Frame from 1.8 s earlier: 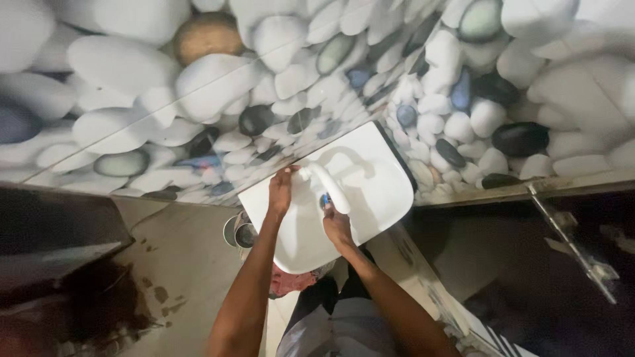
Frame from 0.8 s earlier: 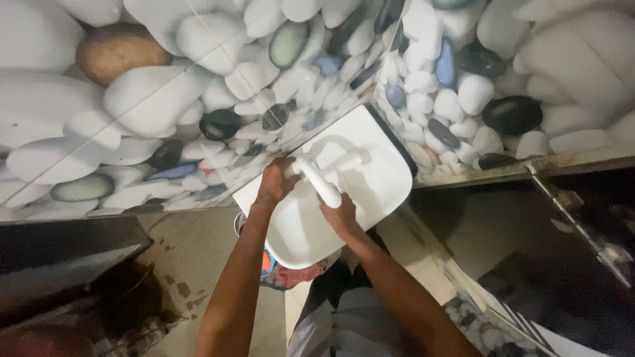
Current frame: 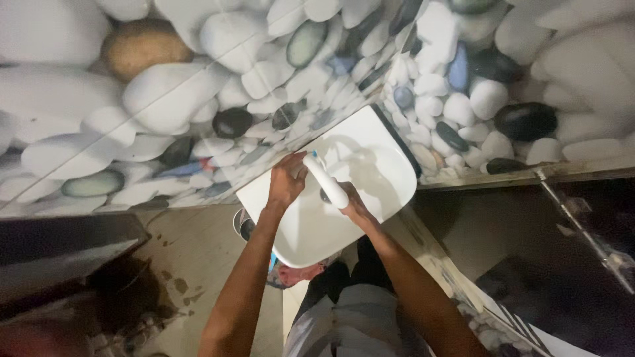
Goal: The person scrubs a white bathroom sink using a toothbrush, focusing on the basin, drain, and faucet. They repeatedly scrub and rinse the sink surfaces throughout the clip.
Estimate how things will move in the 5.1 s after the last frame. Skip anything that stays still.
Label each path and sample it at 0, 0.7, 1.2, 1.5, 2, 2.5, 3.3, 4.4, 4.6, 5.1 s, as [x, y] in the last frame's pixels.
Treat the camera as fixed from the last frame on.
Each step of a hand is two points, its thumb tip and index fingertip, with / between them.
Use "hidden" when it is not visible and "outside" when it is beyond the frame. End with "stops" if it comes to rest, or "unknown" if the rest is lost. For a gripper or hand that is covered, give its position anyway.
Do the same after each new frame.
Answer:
blue and white toothbrush: [325, 173] [322, 181] [316, 181] [317, 175] [315, 176] [313, 183] [314, 180] [319, 187] [319, 193] [317, 174]
white curved faucet spout: [323, 179] [328, 183] [320, 183] [324, 173] [311, 172] [310, 164] [311, 173] [309, 192] [308, 192] [315, 183]
left hand: [305, 170]/[305, 153] [329, 174]/[315, 151] [304, 160]/[312, 148] [310, 178]/[314, 171] [309, 181]/[321, 195] [308, 178]/[320, 197] [311, 176]/[323, 193] [295, 175]/[291, 160] [293, 174]/[289, 159] [302, 170]/[297, 155]
right hand: [331, 190]/[331, 201] [325, 191]/[327, 188] [321, 191]/[320, 188] [324, 187]/[322, 195] [318, 179]/[320, 199] [317, 189]/[318, 214] [319, 184]/[317, 195] [325, 192]/[329, 207] [326, 197]/[335, 215] [318, 175]/[322, 202]

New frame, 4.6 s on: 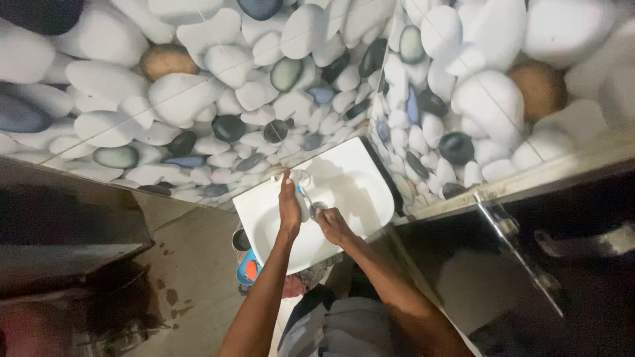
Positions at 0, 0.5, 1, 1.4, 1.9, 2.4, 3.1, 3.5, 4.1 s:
blue and white toothbrush: [312, 204] [313, 190] [312, 190] [329, 205] [314, 211] [296, 209] [286, 188] [290, 189] [284, 191]
white curved faucet spout: [301, 198] [308, 193] [309, 192] [307, 194] [300, 191] [293, 177] [293, 174] [294, 175] [293, 179]
left hand: [289, 181]/[288, 170] [297, 179]/[296, 169] [295, 178]/[294, 168] [289, 177]/[291, 167] [287, 203]/[296, 197] [293, 216]/[299, 223] [287, 190]/[296, 200] [288, 191]/[299, 201] [286, 191]/[293, 202]
right hand: [317, 208]/[324, 226] [314, 191]/[315, 216] [317, 193]/[321, 214] [332, 204]/[343, 213] [316, 216]/[318, 225] [302, 242]/[303, 246] [296, 178]/[300, 192] [297, 177]/[302, 190] [300, 180]/[304, 197]

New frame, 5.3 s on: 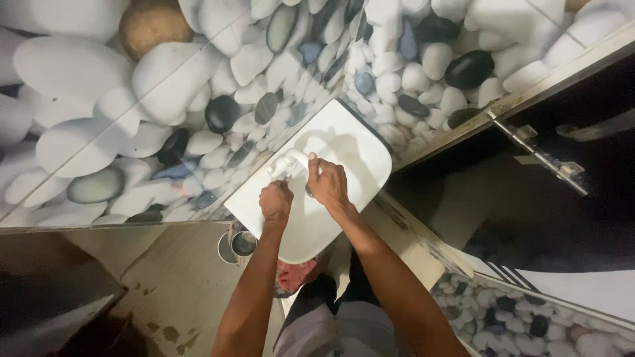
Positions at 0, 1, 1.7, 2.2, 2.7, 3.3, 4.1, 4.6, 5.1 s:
blue and white toothbrush: [285, 178] [335, 207] [320, 179] [304, 191] [303, 190] [322, 174] [351, 155] [323, 171] [324, 170]
white curved faucet spout: [301, 158] [303, 179] stops
left hand: [287, 179]/[284, 184] [319, 215]/[322, 207] [285, 183]/[264, 172] [279, 199]/[270, 181] [276, 200]/[267, 182] stops
right hand: [311, 155]/[314, 174] [340, 208]/[337, 206] [317, 189]/[323, 183] [306, 205]/[307, 202] [307, 208]/[306, 204] [320, 185]/[320, 181] [349, 164]/[348, 166] [322, 175]/[322, 183] [326, 175]/[327, 181]

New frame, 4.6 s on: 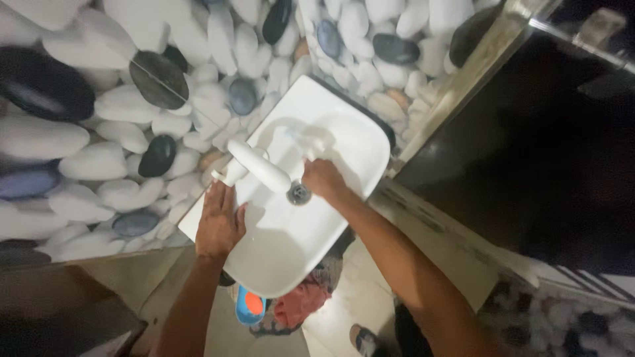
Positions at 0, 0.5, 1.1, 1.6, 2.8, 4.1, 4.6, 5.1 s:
blue and white toothbrush: [307, 156] [307, 153] [301, 159] [283, 192] [241, 187] [242, 195] [242, 196] [245, 190]
left hand: [244, 206]/[229, 183] [241, 206]/[227, 185] [241, 209]/[227, 187] [242, 212]/[226, 189] [238, 212]/[229, 188] [234, 232]/[212, 187] [228, 180]/[230, 166] [232, 182]/[237, 170]
right hand: [305, 160]/[311, 171] [310, 158]/[315, 166] [305, 166]/[308, 170] [282, 197]/[289, 206] [240, 186]/[217, 195] [245, 197]/[229, 217] [239, 203]/[232, 221] [247, 190]/[236, 212]

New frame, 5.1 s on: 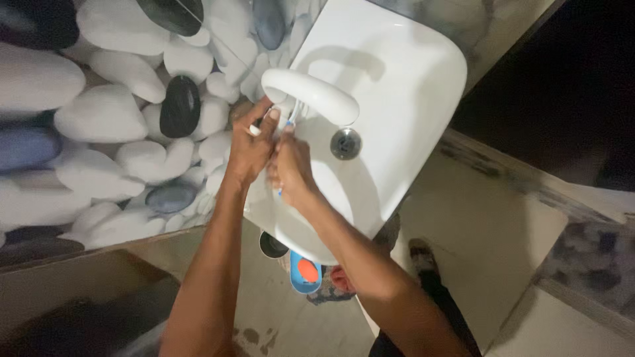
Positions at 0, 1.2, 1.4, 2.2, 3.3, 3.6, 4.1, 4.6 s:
blue and white toothbrush: [290, 126] [286, 141] [280, 134] [280, 137] [310, 151] [309, 163] [303, 166] [325, 120]
left hand: [276, 114]/[278, 102] [272, 114]/[273, 103] [272, 114]/[273, 101] [273, 114]/[272, 101] [274, 112]/[273, 97] [274, 107]/[270, 97] [273, 113]/[266, 97] [268, 114]/[263, 102]
right hand: [291, 125]/[281, 151] [284, 141]/[279, 165] [282, 136]/[278, 166] [282, 140]/[275, 169] [313, 165]/[319, 171] [320, 171]/[324, 172] [319, 168]/[323, 173] [326, 130]/[331, 134]

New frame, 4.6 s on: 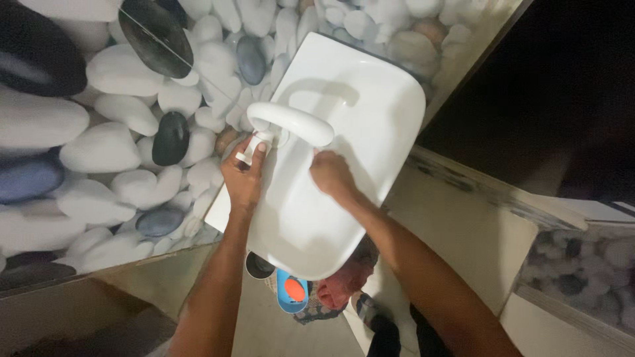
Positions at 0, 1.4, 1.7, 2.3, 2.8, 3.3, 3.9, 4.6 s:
blue and white toothbrush: [315, 150] [347, 105] [331, 137] [322, 152] [315, 150] [315, 156] [326, 143] [322, 155]
left hand: [263, 145]/[259, 134] [275, 140]/[266, 133] [275, 136]/[268, 132] [277, 140]/[270, 137] [275, 137]/[267, 132] [276, 144]/[272, 141] [280, 145]/[275, 143] [280, 142]/[272, 138]
right hand: [316, 158]/[321, 162] [354, 110]/[353, 111] [325, 154]/[322, 154] [304, 164]/[298, 172] [310, 155]/[305, 159] [302, 167]/[299, 169] [313, 158]/[312, 160] [302, 171]/[303, 171]

